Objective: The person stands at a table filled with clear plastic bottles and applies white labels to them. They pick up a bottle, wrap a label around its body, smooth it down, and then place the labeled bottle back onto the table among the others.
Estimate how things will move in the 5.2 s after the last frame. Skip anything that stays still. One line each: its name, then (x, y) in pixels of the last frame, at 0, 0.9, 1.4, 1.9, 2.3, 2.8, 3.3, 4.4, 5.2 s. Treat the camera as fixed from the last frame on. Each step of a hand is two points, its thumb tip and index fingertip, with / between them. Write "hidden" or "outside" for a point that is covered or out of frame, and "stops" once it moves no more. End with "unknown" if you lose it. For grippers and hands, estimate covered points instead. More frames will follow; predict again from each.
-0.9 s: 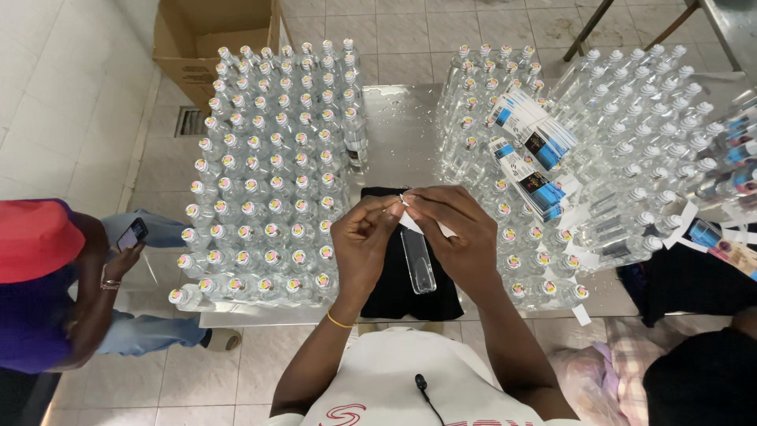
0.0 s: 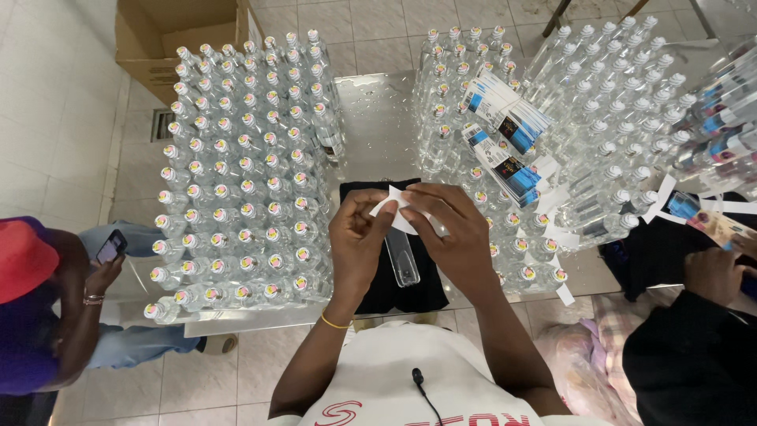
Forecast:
blue, black and white bottle label: (402, 214) (415, 245) (399, 238) (384, 242) (356, 240) (400, 230) (429, 230) (686, 303) (469, 207)
white label backing strip: hidden hidden hidden hidden hidden hidden hidden (552, 138) (576, 180)
left hand: (391, 211)/(387, 202) (396, 219)/(387, 202) (392, 220)/(384, 203) (366, 229)/(363, 214) (351, 229)/(343, 208) (369, 243)/(373, 232) (423, 248)/(425, 231) (502, 124)/(507, 119) (437, 231)/(433, 214)
right hand: (407, 212)/(405, 202) (413, 223)/(408, 211) (405, 219)/(405, 209) (401, 221)/(402, 215) (423, 239)/(425, 226) (423, 234)/(424, 228) (432, 247)/(432, 236) (737, 344)/(733, 339) (472, 256)/(467, 228)

